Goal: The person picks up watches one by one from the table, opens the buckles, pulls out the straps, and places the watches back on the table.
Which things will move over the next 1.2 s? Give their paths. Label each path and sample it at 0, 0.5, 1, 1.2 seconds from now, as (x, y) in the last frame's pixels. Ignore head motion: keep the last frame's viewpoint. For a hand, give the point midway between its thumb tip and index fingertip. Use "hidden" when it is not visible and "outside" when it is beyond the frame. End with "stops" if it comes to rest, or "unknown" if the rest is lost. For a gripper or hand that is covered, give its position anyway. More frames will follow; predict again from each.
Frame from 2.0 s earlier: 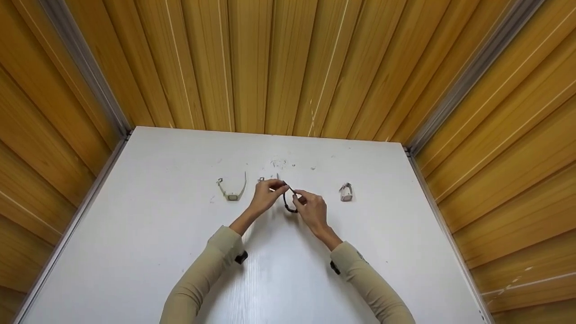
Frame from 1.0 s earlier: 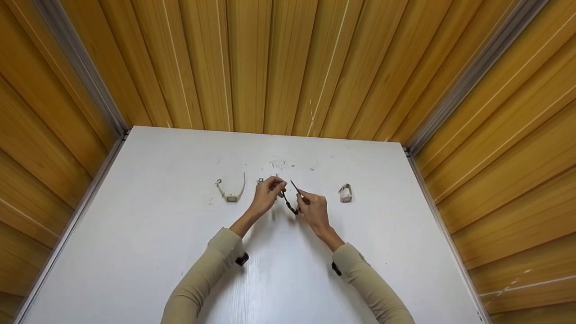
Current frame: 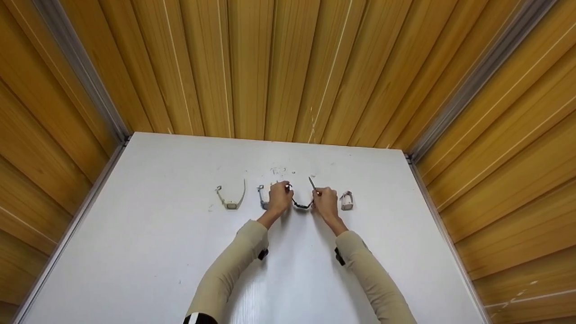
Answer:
left hand: (295, 190) (298, 194) (299, 191) (307, 186)
right hand: (317, 194) (316, 196) (321, 195) (337, 193)

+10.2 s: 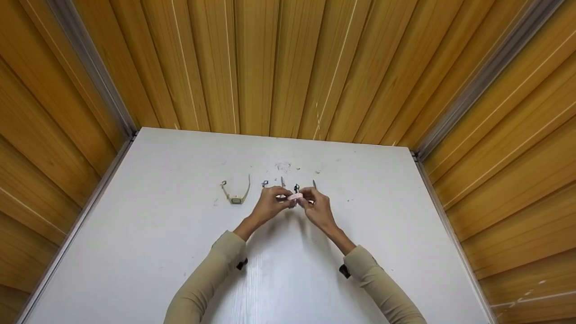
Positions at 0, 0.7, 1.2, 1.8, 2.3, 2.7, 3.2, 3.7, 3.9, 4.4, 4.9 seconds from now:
right hand: (304, 198) (304, 200) (305, 197) (305, 193) (303, 195) (302, 194) (299, 199) (304, 194) (306, 192) stops

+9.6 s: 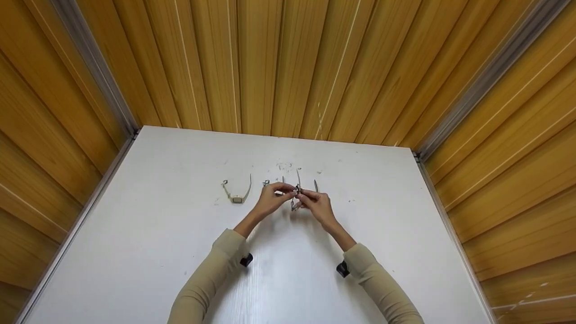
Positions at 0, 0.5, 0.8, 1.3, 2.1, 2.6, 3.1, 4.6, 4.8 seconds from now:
pink wristwatch: (295, 204) (295, 205) (295, 206) (296, 207) (299, 210) (300, 211) (300, 212) (303, 211) (305, 210)
right hand: (304, 196) (304, 198) (302, 197) (302, 198) (305, 199) (307, 196) (309, 197) (317, 196) (320, 195)

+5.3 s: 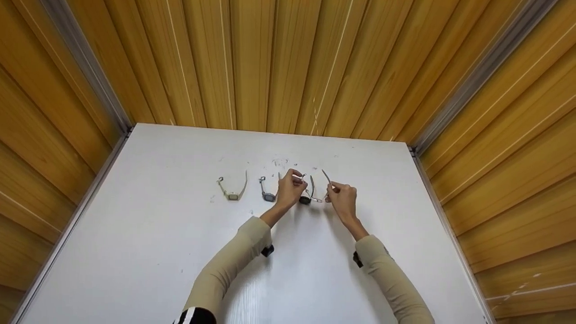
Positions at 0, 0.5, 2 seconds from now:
pink wristwatch: (318, 200) (331, 198) (340, 202)
left hand: (309, 184) (327, 180) (336, 192)
right hand: (333, 187) (346, 187) (355, 193)

